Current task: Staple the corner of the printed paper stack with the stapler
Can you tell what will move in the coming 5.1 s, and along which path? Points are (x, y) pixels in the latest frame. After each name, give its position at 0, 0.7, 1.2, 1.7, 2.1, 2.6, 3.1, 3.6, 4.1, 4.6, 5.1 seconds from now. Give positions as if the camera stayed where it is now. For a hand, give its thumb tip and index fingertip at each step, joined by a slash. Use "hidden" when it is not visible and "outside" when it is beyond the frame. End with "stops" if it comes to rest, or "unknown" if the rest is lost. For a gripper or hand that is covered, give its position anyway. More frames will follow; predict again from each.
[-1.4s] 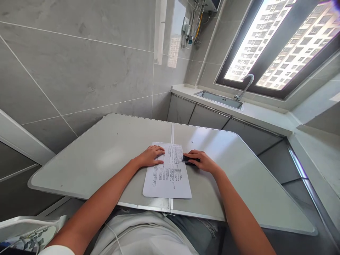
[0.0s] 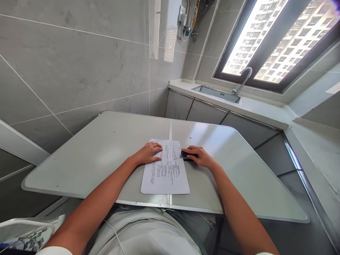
black stapler with orange button: (189, 155) (188, 157) (190, 155) (176, 149) (170, 157) (193, 161) (193, 161) (193, 161) (180, 171) (146, 158) (143, 158)
printed paper stack: (165, 166) (165, 167) (165, 166) (164, 166) (172, 168) (194, 171) (193, 171) (193, 172) (182, 183) (145, 169) (142, 168)
left hand: (162, 160)/(164, 152) (162, 160)/(164, 152) (161, 159)/(163, 151) (153, 143)/(157, 143) (146, 138)/(149, 140) (147, 149)/(150, 152) (146, 149)/(149, 152) (146, 149)/(149, 152) (146, 149)/(148, 152) (135, 138)/(138, 140) (134, 138)/(137, 139)
right hand: (188, 155)/(181, 150) (187, 157)/(179, 153) (193, 159)/(186, 148) (181, 154)/(180, 151) (175, 162)/(176, 161) (202, 165)/(197, 152) (207, 146)/(205, 148) (189, 148)/(186, 146) (168, 159)/(162, 152) (139, 148)/(136, 145) (187, 139)/(183, 133)

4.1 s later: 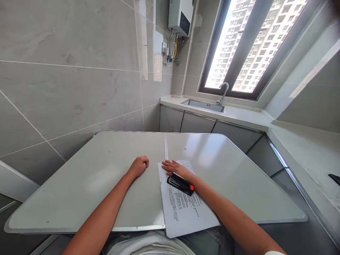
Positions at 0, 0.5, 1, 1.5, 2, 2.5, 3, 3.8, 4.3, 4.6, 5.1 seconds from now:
black stapler with orange button: (181, 184) (146, 175) (142, 175) (142, 175) (142, 175) (142, 175) (142, 175) (155, 175) (164, 173) (163, 171) (165, 162)
printed paper stack: (183, 197) (145, 187) (142, 186) (142, 186) (142, 186) (142, 186) (142, 184) (155, 185) (169, 182) stops
small strip of staples: (185, 148) (185, 148) (183, 146) (176, 150) (167, 150) (157, 149) (149, 149) stops
left hand: (144, 165)/(147, 168) (132, 155)/(136, 157) (132, 155)/(134, 156) (133, 155)/(136, 157) (134, 156)/(137, 158) (139, 157)/(140, 157) (138, 155)/(138, 156) (137, 154)/(137, 156) (148, 159)/(151, 160) (153, 166)/(158, 161) (152, 167)/(159, 159)
right hand: (167, 173)/(161, 167) (137, 166)/(134, 163) (183, 151)/(179, 145) (181, 151)/(176, 150) (149, 150)/(145, 150) (148, 151)/(147, 150) (157, 160)/(160, 164) (170, 168)/(167, 170) (181, 162)/(177, 161) (163, 176)/(164, 170) (168, 162)/(164, 157)

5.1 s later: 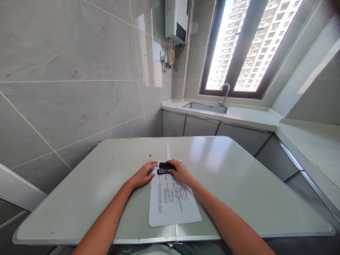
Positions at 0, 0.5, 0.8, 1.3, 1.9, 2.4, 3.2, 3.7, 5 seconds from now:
left hand: (154, 174)/(160, 165) (159, 174)/(162, 171) (159, 174)/(161, 172) (160, 174)/(160, 172) (153, 160)/(158, 157) (155, 163)/(160, 161) (151, 159)/(155, 161) (161, 172)/(160, 181) (150, 164)/(153, 157)
right hand: (169, 169)/(165, 163) (176, 162)/(179, 170) (178, 162)/(184, 170) (172, 164)/(172, 164) (172, 167)/(164, 164) (167, 171)/(160, 171) (171, 168)/(169, 162) (162, 174)/(157, 172) (191, 156)/(187, 154)

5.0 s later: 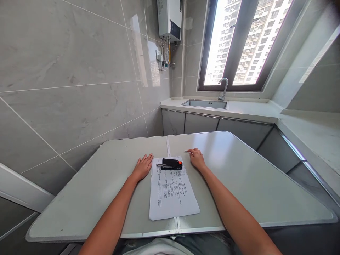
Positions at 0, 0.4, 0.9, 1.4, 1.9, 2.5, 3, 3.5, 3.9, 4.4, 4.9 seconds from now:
black stapler with orange button: (172, 164) (172, 164) (172, 164) (172, 164) (171, 164) (171, 164) (170, 166) (169, 166) (191, 156) (190, 166) (189, 165)
left hand: (151, 163)/(154, 156) (147, 161)/(152, 160) (147, 162)/(149, 162) (155, 161)/(156, 161) (162, 166)/(163, 165) (161, 166)/(162, 166) (158, 168)/(158, 166) (159, 168)/(157, 166) (164, 176)/(166, 168) (161, 173)/(163, 167) (161, 174)/(163, 168)
right hand: (191, 153)/(187, 152) (189, 152)/(185, 152) (182, 156)/(178, 158) (190, 151)/(186, 153) (172, 167)/(170, 163) (172, 167)/(170, 163) (171, 169)/(169, 165) (170, 169)/(169, 164) (192, 159)/(190, 156) (188, 169)/(181, 161) (187, 168)/(179, 162)

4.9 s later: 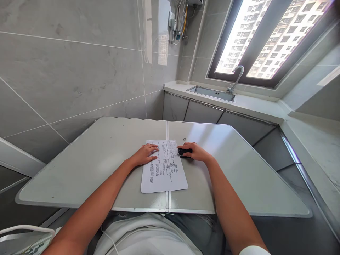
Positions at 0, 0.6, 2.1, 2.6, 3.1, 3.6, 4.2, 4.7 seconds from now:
black stapler with orange button: (185, 152) (184, 153) (167, 160) (189, 164) (189, 164) (189, 164) (189, 164) (180, 168)
printed paper stack: (163, 166) (163, 166) (171, 166) (192, 169) (192, 170) (192, 170) (192, 170) (185, 176)
left hand: (157, 157)/(160, 151) (158, 157)/(159, 152) (144, 142)/(147, 144) (145, 143)/(148, 146) (143, 146)/(147, 148) stops
right hand: (184, 154)/(177, 148) (185, 155)/(176, 149) (172, 165)/(171, 163) (193, 158)/(191, 154) (204, 146)/(206, 149) (204, 145)/(206, 149) (201, 147)/(199, 150) (183, 175)/(171, 166)

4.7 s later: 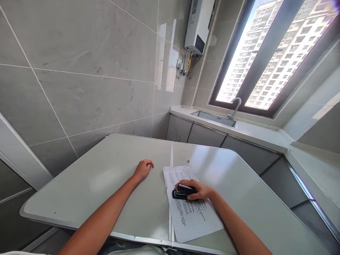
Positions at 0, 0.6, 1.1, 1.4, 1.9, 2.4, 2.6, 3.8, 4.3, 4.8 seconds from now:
black stapler with orange button: (184, 192) (144, 182) stops
printed paper stack: (190, 202) (146, 195) stops
left hand: (149, 164)/(153, 166) (144, 157)/(145, 158) (144, 162)/(146, 161) (143, 162)/(145, 161) (142, 162)/(144, 161) (143, 162)/(145, 161) (142, 162)/(144, 161) (143, 162)/(144, 161) (144, 162)/(147, 160) (146, 161)/(147, 160)
right hand: (189, 200)/(177, 189) (144, 190)/(142, 184) (181, 160)/(179, 158) (186, 162)/(182, 162) (161, 156)/(158, 151) (204, 165)/(202, 166) (204, 166)/(202, 166) (202, 166)/(201, 166) (202, 166)/(201, 166) (193, 165)/(192, 167)

